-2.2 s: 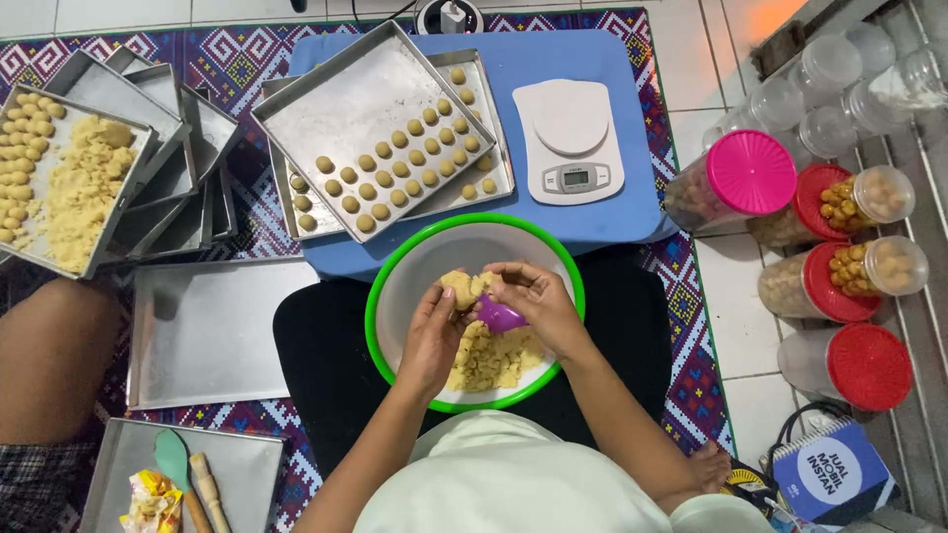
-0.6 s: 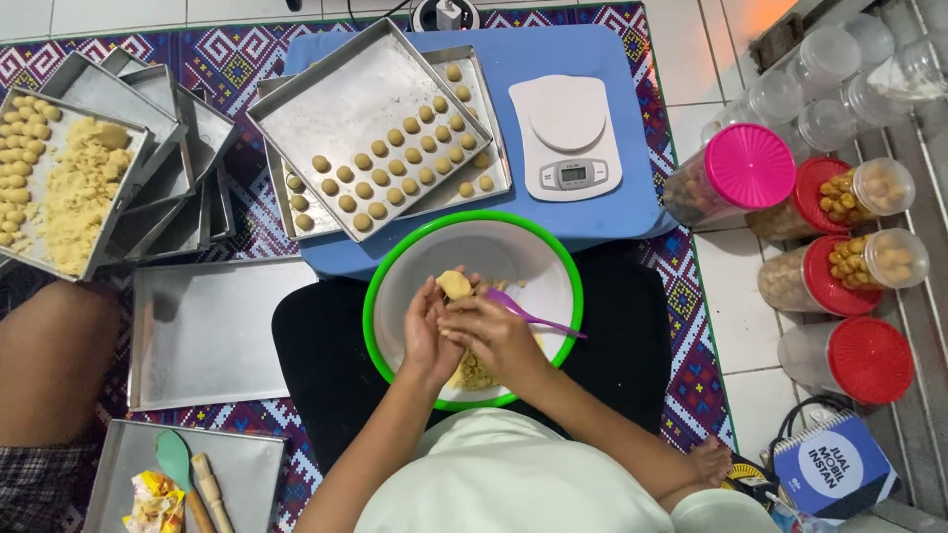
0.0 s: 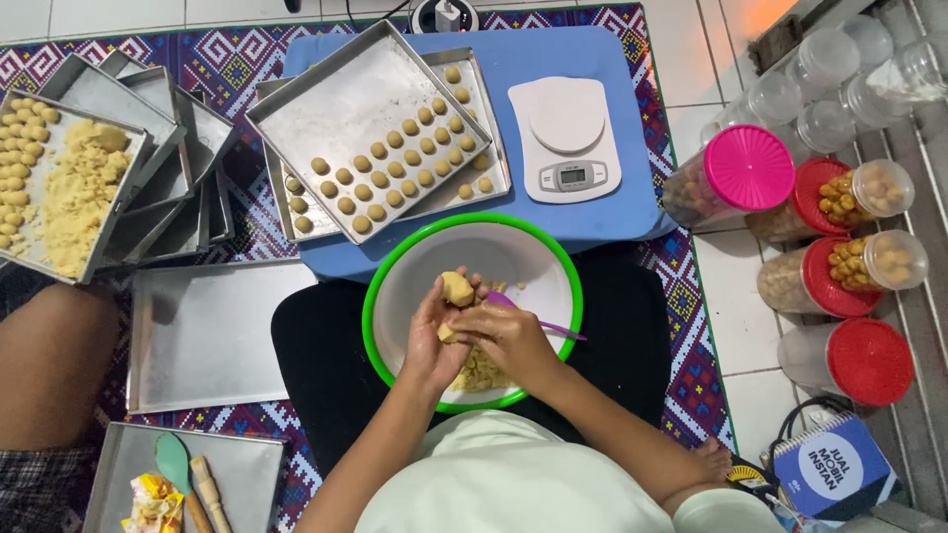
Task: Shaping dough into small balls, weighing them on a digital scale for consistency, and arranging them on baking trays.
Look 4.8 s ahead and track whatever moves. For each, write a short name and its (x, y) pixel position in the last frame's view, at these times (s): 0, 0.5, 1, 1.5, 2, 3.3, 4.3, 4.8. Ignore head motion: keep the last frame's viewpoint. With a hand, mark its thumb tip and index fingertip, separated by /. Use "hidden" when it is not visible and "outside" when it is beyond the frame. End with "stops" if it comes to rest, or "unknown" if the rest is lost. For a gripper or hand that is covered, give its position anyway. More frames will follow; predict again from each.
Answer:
large yellow dough lump: (456, 289) (450, 290) (441, 269) (448, 286) (447, 291) (443, 300) (441, 315) (436, 318)
small yellow dough piece: (446, 332) (446, 332) (438, 317) (449, 328) hidden (578, 119) (570, 108) (570, 108)
left hand: (438, 282)/(463, 268) (440, 283)/(459, 272) (407, 262)/(449, 247) (411, 283)/(456, 269) (413, 286)/(457, 269) (418, 299)/(447, 281) (432, 310)/(449, 299) (428, 310)/(441, 297)
right hand: (461, 335)/(451, 328) (463, 331)/(449, 330) (500, 313)/(467, 303) (456, 334)/(445, 323) (443, 357)/(432, 347) (573, 121)/(581, 104) (484, 348)/(481, 332) (483, 339)/(482, 332)

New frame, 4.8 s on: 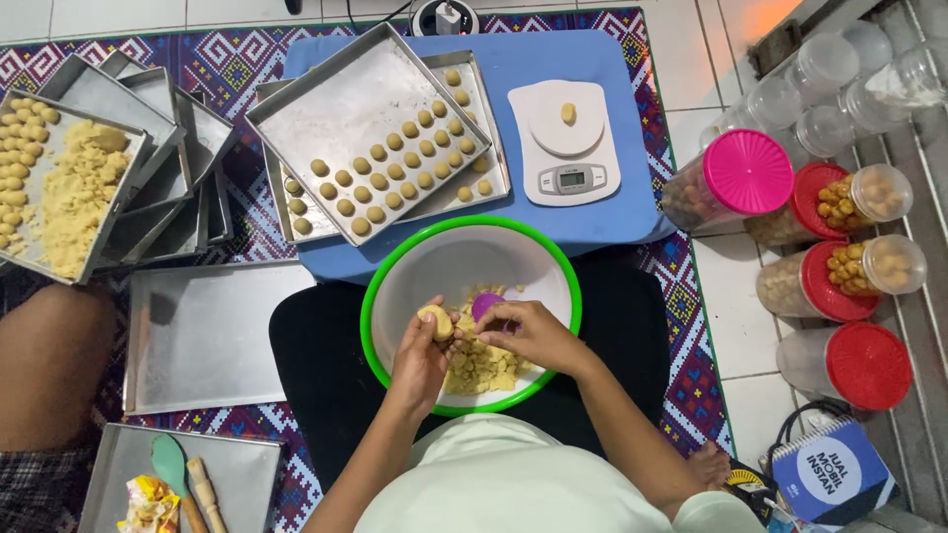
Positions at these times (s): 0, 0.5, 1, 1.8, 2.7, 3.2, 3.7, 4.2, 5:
right hand: (482, 342)/(481, 336) (589, 121)/(602, 108) (573, 115)/(573, 107) (596, 108)/(600, 103) (454, 339)/(449, 340) (455, 346)/(447, 344) (467, 325)/(464, 317) (594, 109)/(591, 94) (586, 116)/(586, 105)

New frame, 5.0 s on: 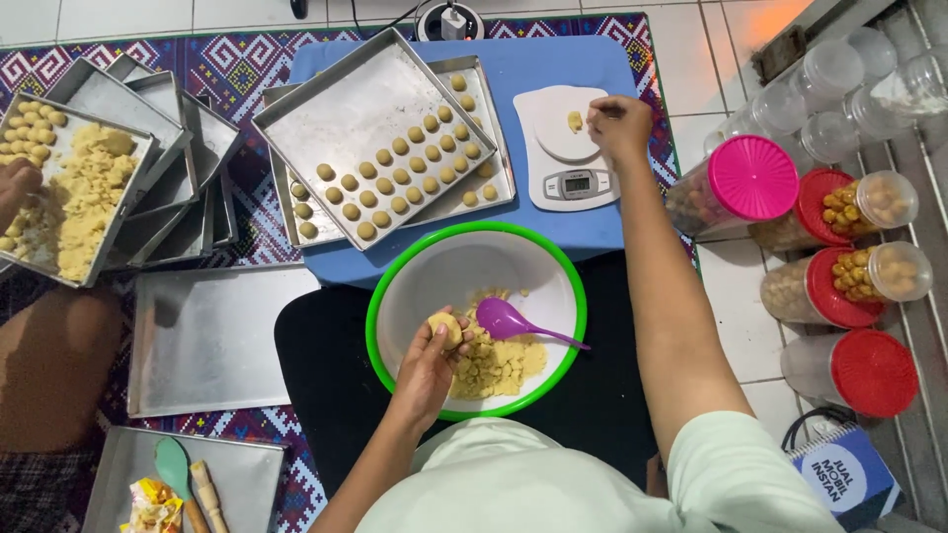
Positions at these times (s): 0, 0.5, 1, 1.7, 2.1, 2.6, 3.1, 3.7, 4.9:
left hand: (440, 326)/(453, 309) (443, 324)/(458, 304) (440, 326)/(460, 306) (436, 323)/(455, 311) (445, 326)/(457, 312) (461, 338)/(458, 314) (459, 347)/(461, 321) (448, 340)/(456, 320) (463, 339)/(462, 320)
right hand: (590, 121)/(590, 110) (467, 337)/(459, 331) (469, 340)/(461, 328) (490, 321)/(484, 294) (487, 322)/(481, 295) (508, 278)/(510, 259) (577, 140)/(568, 102) (569, 128)/(565, 123) (469, 343)/(458, 327)

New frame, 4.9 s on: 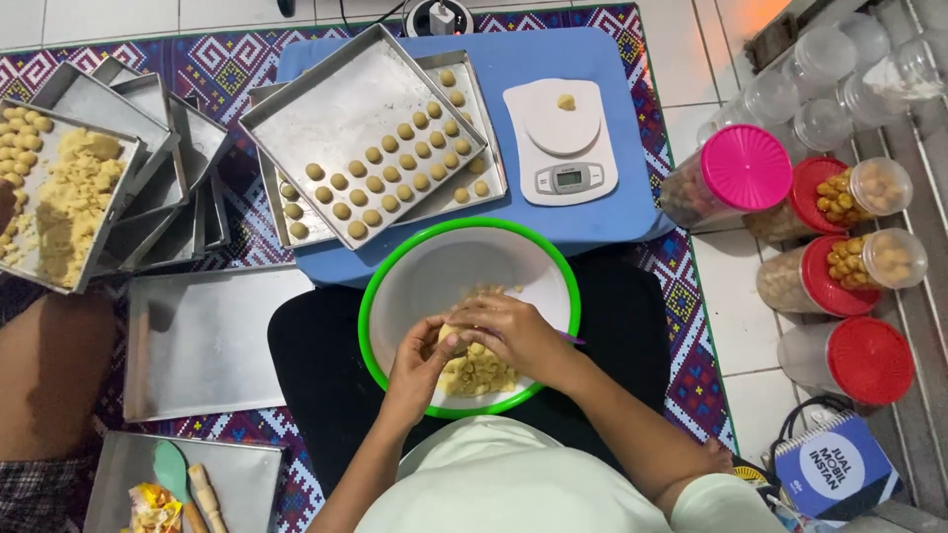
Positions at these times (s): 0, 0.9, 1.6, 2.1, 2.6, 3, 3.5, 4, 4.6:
large yellow dough lump: (450, 335) (455, 296) (450, 287) (437, 279) (461, 288) (457, 291) (449, 293) stops
small yellow dough piece: hidden hidden hidden (429, 330) hidden hidden hidden hidden (433, 357)
left hand: (457, 336)/(456, 316) (416, 290)/(451, 279) (434, 289)/(455, 271) (398, 277)/(439, 260) (410, 289)/(462, 279) (413, 287)/(456, 276) (406, 288)/(446, 278) stops
right hand: (462, 338)/(451, 323) (442, 355)/(428, 341) (456, 343)/(444, 345) (486, 319)/(478, 313) (437, 369)/(427, 340) (441, 366)/(425, 353) (434, 363)/(427, 355) stops

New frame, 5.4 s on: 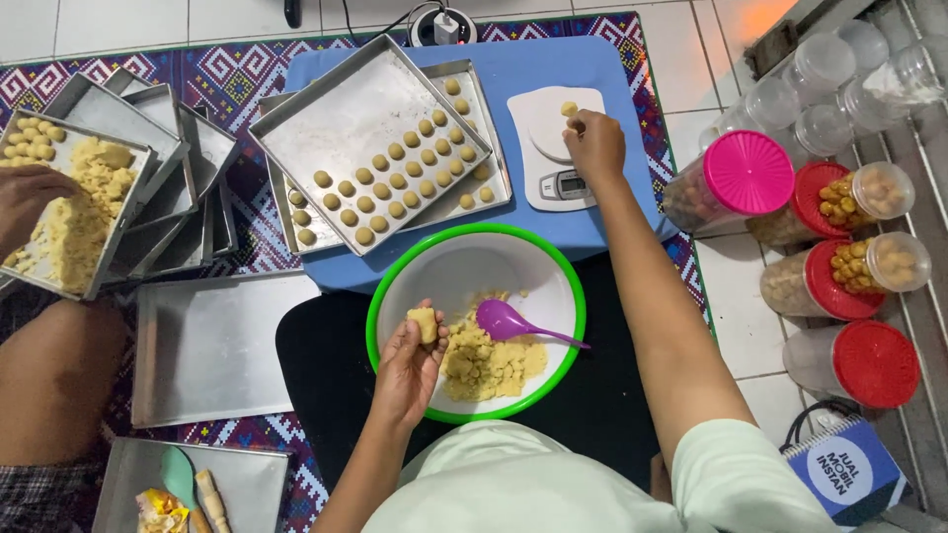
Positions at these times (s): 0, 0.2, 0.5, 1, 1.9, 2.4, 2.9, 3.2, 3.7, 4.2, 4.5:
large yellow dough lump: (422, 323) (424, 325) (438, 328) (454, 334) (451, 339) (449, 337) (447, 337) (449, 336) (455, 333) (444, 332) (444, 333)
left hand: (410, 323)/(427, 303) (411, 325)/(428, 303) (434, 327)/(437, 305) (457, 337)/(452, 313) (457, 337)/(454, 323) (456, 338)/(449, 322) (453, 338)/(446, 322) (447, 334)/(451, 317) (452, 334)/(457, 313) (439, 331)/(445, 314) (436, 329)/(444, 312)
right hand: (568, 135)/(569, 124) (567, 136)/(569, 127) (536, 174)/(537, 150) (460, 346)/(449, 322) (462, 349)/(448, 329) (576, 136)/(571, 124) (573, 136)/(567, 127) (565, 150)/(561, 146) (468, 345)/(466, 332) (462, 349)/(456, 346) (473, 342)/(459, 319)

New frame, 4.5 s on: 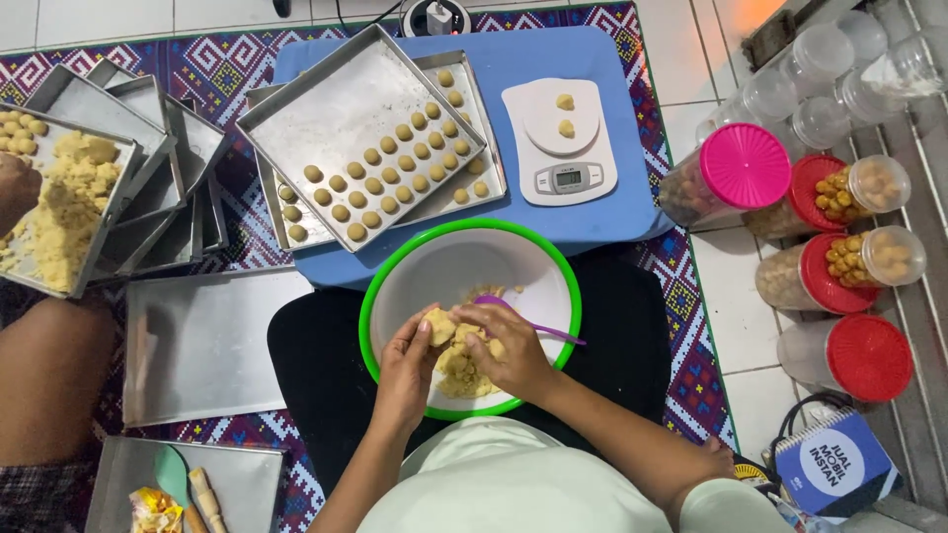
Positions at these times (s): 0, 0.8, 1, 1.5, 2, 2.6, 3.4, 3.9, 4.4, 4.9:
large yellow dough lump: (438, 326) (433, 328) (432, 328) (434, 327) (449, 330) (444, 340) (489, 318) (489, 315) (498, 334) (505, 329)
left hand: (430, 322)/(439, 305) (435, 325)/(437, 306) (434, 327)/(436, 307) (438, 329)/(437, 307) (451, 334)/(446, 310) (450, 338)/(454, 317) (487, 387)/(492, 339) (416, 333)/(425, 308) (431, 336)/(440, 315) (428, 332)/(435, 313)
right hand: (467, 334)/(453, 312) (574, 132)/(571, 117) (569, 134)/(570, 124) (580, 121)/(586, 110) (483, 327)/(479, 317) (456, 363)/(436, 326) (484, 290)/(480, 300) (502, 278)/(466, 295) (502, 281)/(513, 336) (514, 279)/(512, 329)

